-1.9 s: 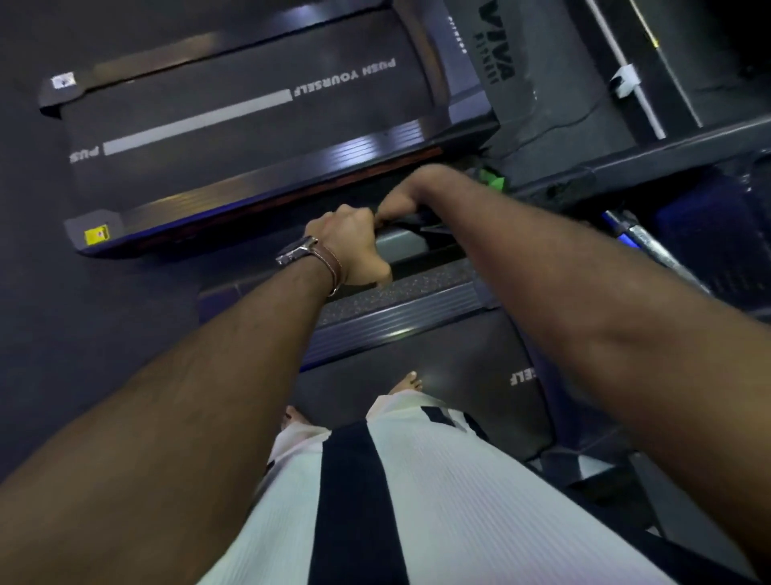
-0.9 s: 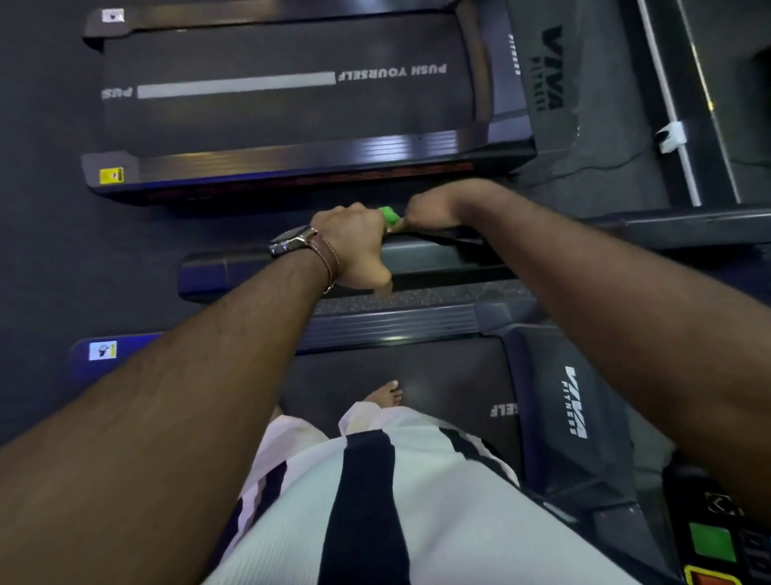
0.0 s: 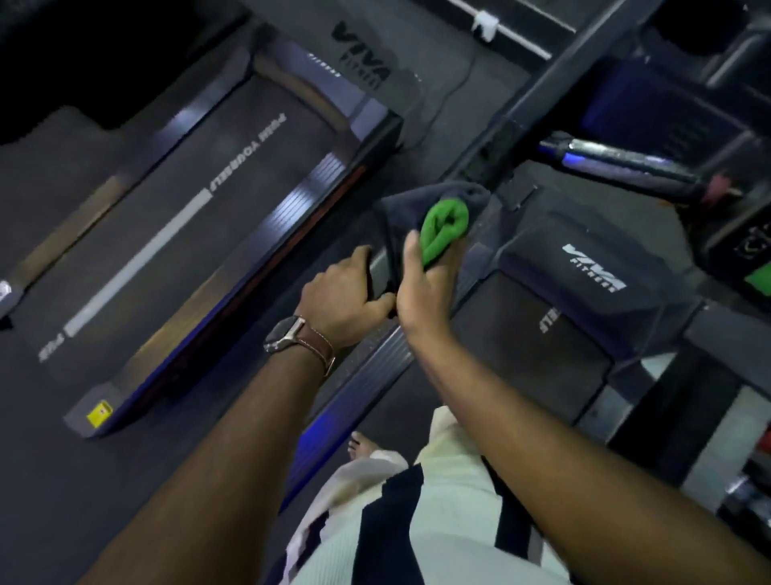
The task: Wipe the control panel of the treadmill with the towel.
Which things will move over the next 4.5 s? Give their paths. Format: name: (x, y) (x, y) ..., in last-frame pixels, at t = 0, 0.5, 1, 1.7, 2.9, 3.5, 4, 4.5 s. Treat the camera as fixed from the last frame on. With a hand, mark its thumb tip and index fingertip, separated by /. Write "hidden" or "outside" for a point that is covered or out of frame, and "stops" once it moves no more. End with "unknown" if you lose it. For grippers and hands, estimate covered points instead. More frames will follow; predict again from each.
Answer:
grey and green towel: (436, 227) (468, 230) (442, 259) (462, 242) (408, 198) (446, 139) (495, 158) (494, 201)
left hand: (396, 287)/(369, 262) (442, 226)/(392, 247) (446, 226)/(387, 246) (442, 215)/(389, 248) (456, 224)/(390, 234) (462, 217)/(398, 234) (451, 198)/(411, 220) (475, 181)/(438, 204)
right hand: (415, 227)/(449, 220) (468, 209)/(451, 218) (462, 220)/(427, 230) (466, 218)/(469, 224) (409, 218)/(435, 213) (391, 199)/(394, 175) (453, 171)/(488, 163) (492, 183)/(468, 195)

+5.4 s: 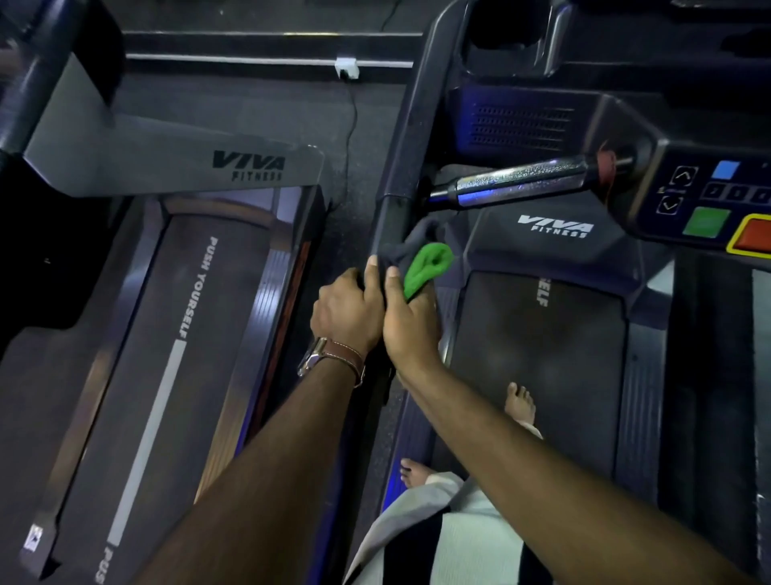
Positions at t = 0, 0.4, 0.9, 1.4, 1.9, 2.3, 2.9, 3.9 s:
grey and green towel: (422, 256) (409, 228) (388, 208) (390, 211) (404, 229) (434, 199) (467, 192) (487, 196)
left hand: (371, 257)/(367, 288) (362, 268)/(365, 287) (410, 303)/(363, 299) (405, 294)/(357, 288) (411, 293)/(371, 276) (433, 220)/(384, 157) (425, 192)/(378, 151) (427, 206)/(374, 150)
right hand: (385, 268)/(397, 270) (354, 254)/(362, 218) (336, 272)/(341, 244) (337, 251)/(349, 232) (383, 251)/(381, 213) (448, 210)/(439, 183) (467, 201)/(464, 169) (455, 203)/(460, 185)

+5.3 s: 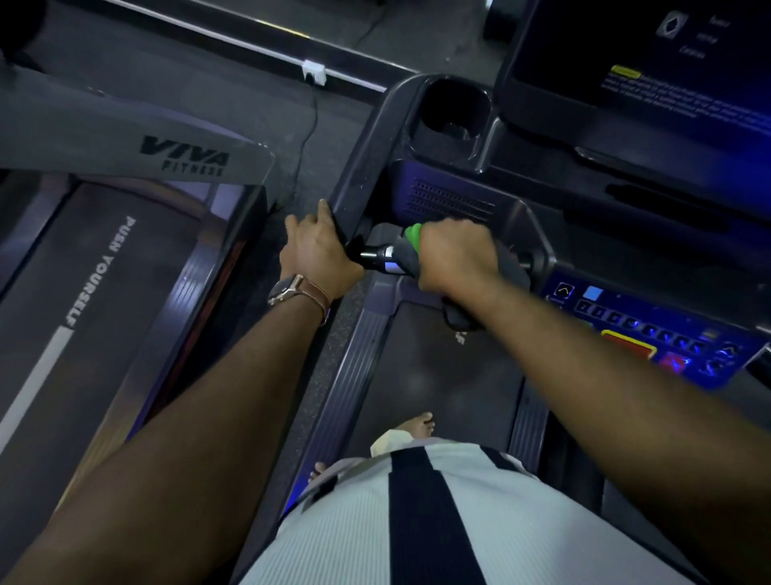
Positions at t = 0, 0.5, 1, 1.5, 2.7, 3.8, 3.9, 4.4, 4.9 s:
grey and green towel: (440, 263) (473, 266) (484, 264) (469, 252) (469, 260) (437, 264) (428, 265) (417, 277) (377, 216)
left hand: (358, 266)/(321, 202) (384, 266)/(394, 246) (378, 268)/(386, 246) (378, 267)/(385, 247) (380, 262)/(388, 246) (389, 265)/(391, 249) (391, 266)/(390, 251) (385, 261)/(388, 244) (352, 240)/(330, 222)
right hand: (435, 272)/(437, 253) (459, 272)/(468, 245) (497, 274)/(493, 261) (480, 267)/(477, 247) (468, 268)/(459, 241) (440, 239)/(425, 231) (425, 244)/(415, 242) (400, 255)/(403, 262) (330, 238)/(383, 177)

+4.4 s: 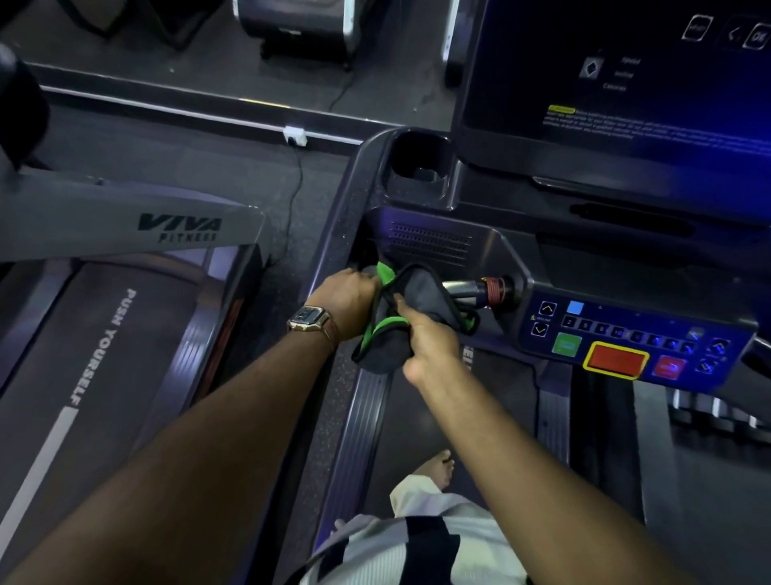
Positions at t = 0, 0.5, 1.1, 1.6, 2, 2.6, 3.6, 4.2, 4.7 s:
grey and green towel: (407, 314) (358, 263) (334, 240) (356, 205) (386, 206) (395, 195) (403, 201) (424, 191) (424, 188)
left hand: (374, 303)/(376, 286) (340, 287)/(318, 272) (352, 310)/(325, 290) (351, 311)/(320, 285) (354, 308)/(322, 233) (360, 277)/(333, 227) (369, 227)/(339, 203) (397, 210)/(342, 171) (400, 208)/(342, 171)
right hand: (388, 295)/(392, 301) (316, 290)/(359, 227) (327, 234)/(328, 211) (323, 216)/(340, 204) (371, 229)/(386, 199) (374, 215)/(389, 202) (373, 192)/(386, 178) (409, 181)/(418, 181) (395, 176)/(399, 174)

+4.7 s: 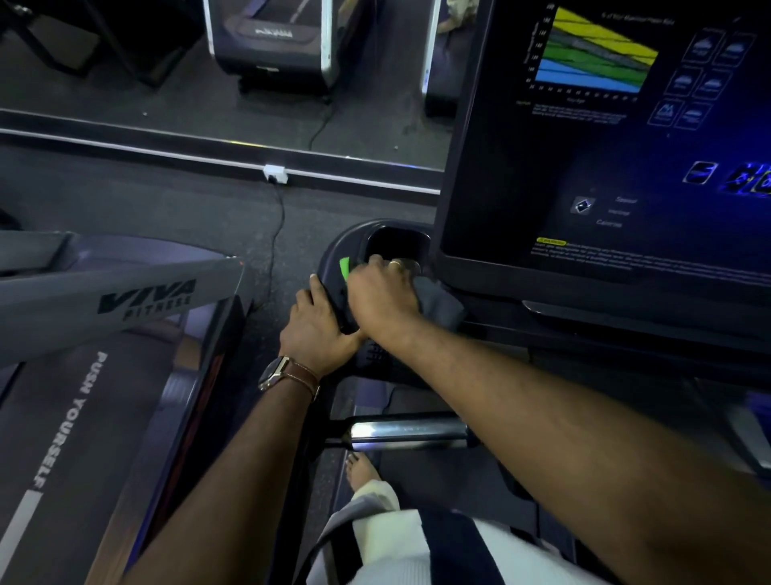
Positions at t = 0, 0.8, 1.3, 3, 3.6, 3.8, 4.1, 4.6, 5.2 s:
grey and green towel: (404, 298) (412, 291) (397, 287) (374, 277) (376, 281) (389, 291) (361, 287) (346, 313) (394, 264)
left hand: (378, 328)/(312, 277) (371, 326)/(313, 273) (378, 333)/(313, 273) (382, 338)/(326, 260) (381, 337)/(329, 264) (382, 336)/(323, 261) (333, 281)/(327, 257) (320, 260)/(331, 263) (333, 255)/(336, 255)
right hand: (371, 290)/(375, 281) (376, 300)/(379, 268) (378, 244)/(380, 238) (382, 253)/(392, 243) (382, 256)/(391, 247) (379, 259)/(379, 243) (375, 239)/(375, 238) (401, 306)/(417, 292) (376, 273)/(389, 268)

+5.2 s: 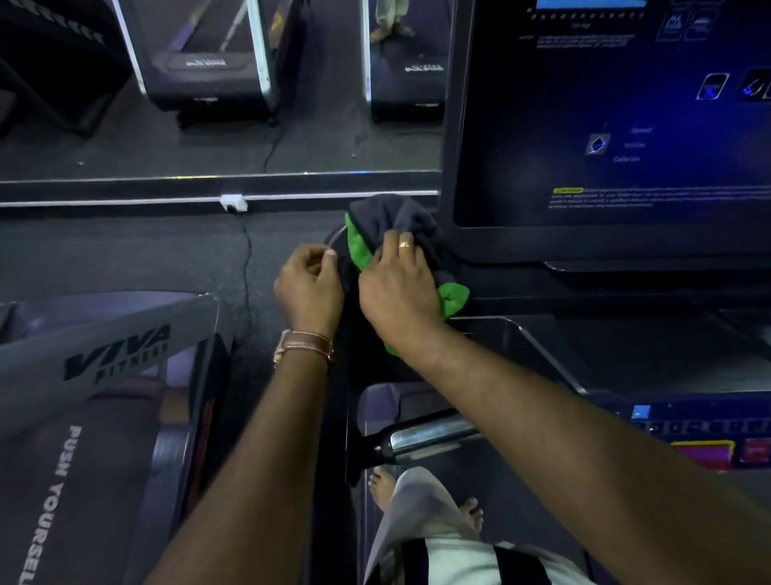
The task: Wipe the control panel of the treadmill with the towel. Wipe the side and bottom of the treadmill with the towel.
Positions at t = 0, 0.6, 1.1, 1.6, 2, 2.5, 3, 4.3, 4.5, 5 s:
grey and green towel: (398, 253) (399, 262) (397, 242) (371, 238) (368, 286) (336, 374) (340, 486) outside outside outside
left hand: (329, 257)/(332, 257) (327, 272)/(334, 266) (314, 281)/(327, 267) (306, 265)/(315, 266) (294, 290)/(316, 307) (251, 380)/(304, 376) (246, 490)/(296, 454) outside outside outside
right hand: (381, 266)/(392, 260) (334, 255)/(372, 279) (361, 245)/(412, 214) (355, 249)/(352, 225) (334, 309)/(335, 289) (318, 411)/(311, 395) (333, 474)/(345, 485) outside outside outside

